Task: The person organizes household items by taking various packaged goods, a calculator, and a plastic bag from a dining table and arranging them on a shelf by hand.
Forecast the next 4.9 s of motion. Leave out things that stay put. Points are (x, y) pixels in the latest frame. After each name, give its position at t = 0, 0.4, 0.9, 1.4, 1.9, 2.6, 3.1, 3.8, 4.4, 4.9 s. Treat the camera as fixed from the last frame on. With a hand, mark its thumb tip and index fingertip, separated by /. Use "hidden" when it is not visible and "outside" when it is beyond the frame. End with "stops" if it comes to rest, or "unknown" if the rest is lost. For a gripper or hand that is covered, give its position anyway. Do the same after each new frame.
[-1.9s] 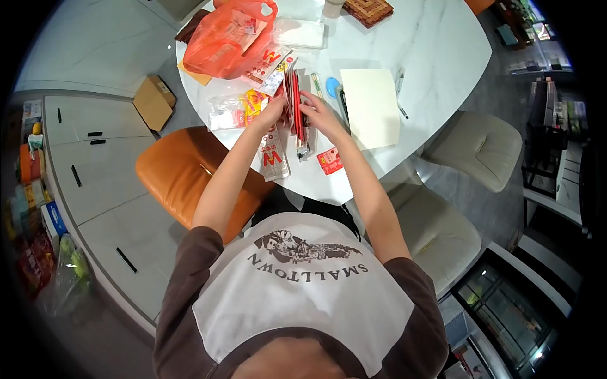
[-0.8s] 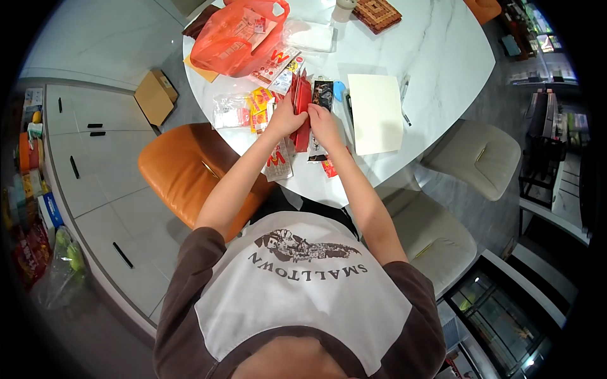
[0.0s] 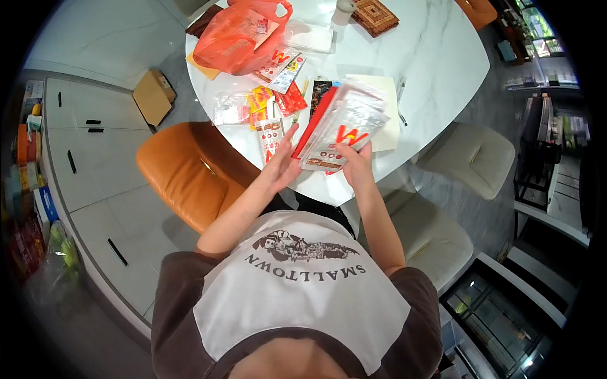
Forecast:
stack of red and white packets: (341, 128) (351, 133) (341, 173) (290, 189) (230, 165) (225, 171) (206, 183) (201, 179) (191, 188) (185, 190)
white packet with red W logo: (276, 63) (276, 63) (276, 63) (276, 63) (276, 63) (276, 63) (276, 63) (305, 76) (297, 84) (290, 71)
left hand: (287, 142)/(300, 126) (328, 177)/(317, 135) (267, 163)/(303, 148) (237, 190)/(268, 191) (227, 155)/(236, 146) (223, 173)/(224, 161) (205, 188)/(204, 179) (200, 182)/(198, 172) (190, 190)/(188, 183) (185, 191)/(183, 185)
right hand: (336, 145)/(343, 123) (351, 154)/(372, 121) (321, 194)/(352, 160) (282, 197)/(298, 177) (220, 148)/(218, 145) (238, 138)/(236, 141) (274, 94)/(292, 83) (295, 91)/(303, 92) (290, 76)/(299, 78) (288, 57)/(302, 55)

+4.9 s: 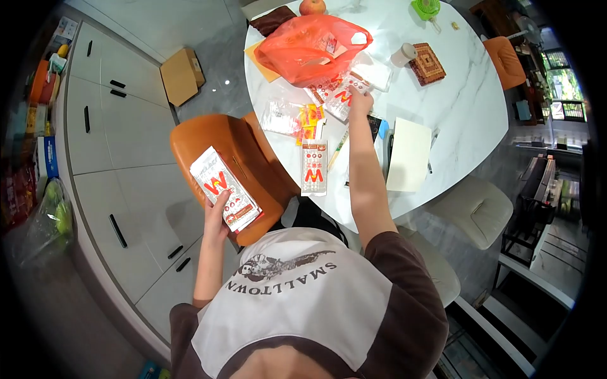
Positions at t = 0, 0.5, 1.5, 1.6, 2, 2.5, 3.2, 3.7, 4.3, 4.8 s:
stack of red and white packets: (226, 189) (221, 187) (247, 189) (249, 190) (270, 187) (221, 202) (218, 310) outside outside outside
white packet with red W logo: (314, 168) (314, 168) (319, 177) (320, 179) (322, 184) (235, 203) (207, 291) outside hidden hidden
white packet with red W logo: (344, 98) (336, 118) (315, 170) (317, 172) (338, 201) (237, 232) (222, 314) outside outside outside
left hand: (226, 192)/(223, 183) (219, 189)/(217, 182) (249, 192)/(244, 181) (251, 194)/(244, 181) (277, 196)/(266, 173) (219, 207)/(231, 193) (197, 306)/(204, 283) outside (173, 378)/outside (173, 376)/outside
right hand: (350, 85)/(361, 86) (331, 75)/(341, 74) (314, 165)/(327, 156) (316, 162)/(328, 154) (344, 186)/(343, 172) (251, 212)/(254, 195) (212, 311)/(204, 282) outside outside/(148, 375) outside/(155, 372)

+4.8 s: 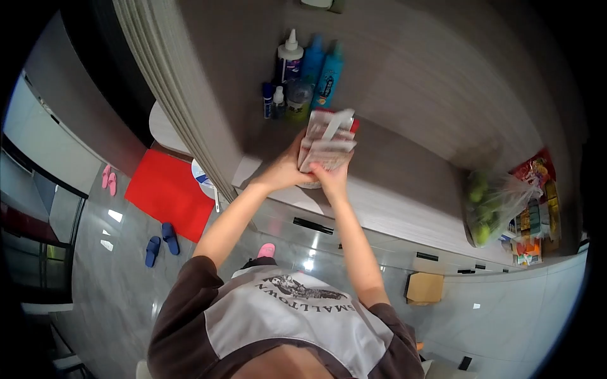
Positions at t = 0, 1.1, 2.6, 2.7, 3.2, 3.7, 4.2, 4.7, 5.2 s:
stack of red and white packets: (329, 137) (260, 150) (263, 146) (263, 145) (264, 140) (264, 141) (265, 149) (266, 153) (258, 153)
white packet with red W logo: (326, 158) (267, 149) (265, 140) (265, 140) (265, 133) (265, 136) (262, 146) (262, 149) (252, 152)
left hand: (319, 180)/(310, 126) (274, 194)/(265, 168) (271, 169)/(267, 138) (271, 169)/(267, 138) (265, 155)/(265, 126) (272, 160)/(269, 130) (281, 160)/(272, 129) (269, 151)/(271, 135) (250, 126)/(272, 124)
right hand: (308, 163)/(338, 141) (268, 146)/(289, 132) (284, 136)/(283, 125) (281, 139)/(285, 129) (275, 141)/(280, 127) (285, 154)/(292, 139) (292, 158)/(291, 141) (248, 186)/(273, 148) (250, 182)/(257, 154)

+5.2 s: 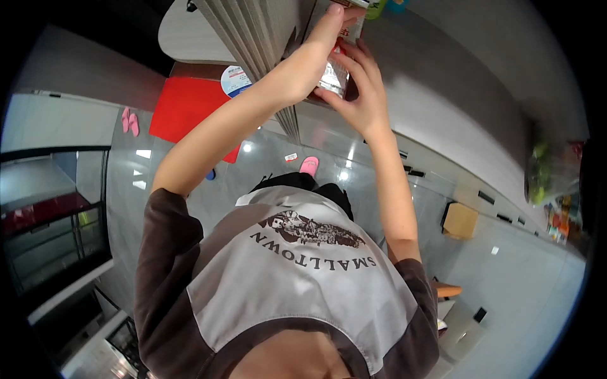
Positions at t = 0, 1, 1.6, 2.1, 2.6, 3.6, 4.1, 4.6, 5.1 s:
stack of red and white packets: (337, 52) (318, 56) (326, 57) (330, 33) (328, 34) (330, 27) (330, 48) stops
white packet with red W logo: (340, 47) (315, 43) (400, 58) (394, 87) (373, 81) hidden hidden hidden hidden
white and yellow wet wipe packet: hidden hidden (332, 40) (347, 37) (348, 30) (370, 39) (384, 61) (371, 59) (371, 62)
left hand: (336, 9)/(357, 13) (290, 154)/(304, 124) (317, 122)/(331, 86) (330, 91)/(352, 75) (326, 94)/(344, 75) (343, 113)/(348, 56) (338, 111)/(346, 68) (326, 143)/(345, 110) (318, 143)/(329, 115)
right hand: (321, 93)/(334, 54) (341, 80)/(339, 55) (456, 82)/(446, 68) (413, 70)/(403, 34) (350, 38)/(361, 41) (372, 42)/(368, 35) (388, 58)/(404, 48) (381, 45)/(390, 38) (424, 83)/(428, 75)

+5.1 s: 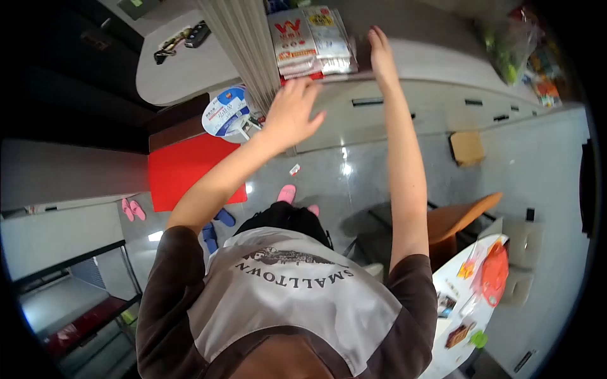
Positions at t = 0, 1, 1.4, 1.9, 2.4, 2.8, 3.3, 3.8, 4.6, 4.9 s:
small red and white ketchup sachet: (294, 170) (299, 167) (303, 172) (361, 245) (430, 289) (455, 305) (463, 288) (470, 275) (488, 258) (483, 231)
bunch of red ketchup sachets: hidden hidden hidden (425, 306) (425, 306) (425, 306) (425, 306) (432, 309) (467, 254) (463, 223)
left hand: (322, 111)/(319, 85) (299, 170)/(294, 165) (303, 174)/(301, 172) (355, 240)/(342, 246) (423, 277)/(419, 277) (457, 294)/(449, 294) (459, 282)/(454, 284) (464, 271)/(459, 271) (475, 249)/(486, 229) (457, 234)/(491, 209)
right hand: (371, 31)/(371, 26) (335, 203)/(341, 200) (330, 206)/(335, 204) (359, 239)/(360, 236) (418, 283)/(416, 279) (444, 298)/(441, 295) (426, 309)/(413, 313) (437, 307)/(429, 311) (478, 248)/(474, 241) (471, 211)/(467, 200)

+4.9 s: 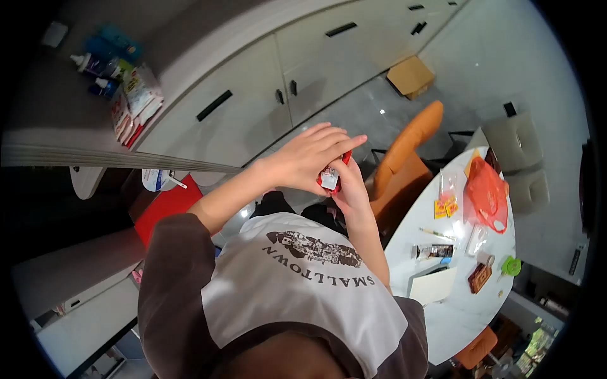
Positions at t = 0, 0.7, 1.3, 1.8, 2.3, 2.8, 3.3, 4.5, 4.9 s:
small red and white ketchup sachet: (330, 177) (126, 105) (174, 70) (166, 68) (155, 76) (154, 75) (152, 80) (156, 77) (161, 79)
bunch of red ketchup sachets: (335, 172) (130, 108) (154, 84) (169, 72) (166, 67) (163, 69) (162, 73) (164, 70) (163, 58)
left hand: (328, 191)/(358, 136) (131, 126)/(116, 82) (172, 82)/(167, 46) (168, 81)/(164, 45) (156, 92)/(149, 62) (157, 86)/(148, 69) (159, 87)/(149, 67) (161, 86)/(150, 60) (163, 88)/(155, 63)
right hand: (330, 154)/(325, 143) (147, 86)/(142, 94) (172, 66)/(172, 55) (169, 61)/(169, 59) (170, 70)/(170, 55) (167, 80)/(162, 58) (168, 79)/(160, 60) (166, 79)/(159, 64) (168, 65)/(163, 51)

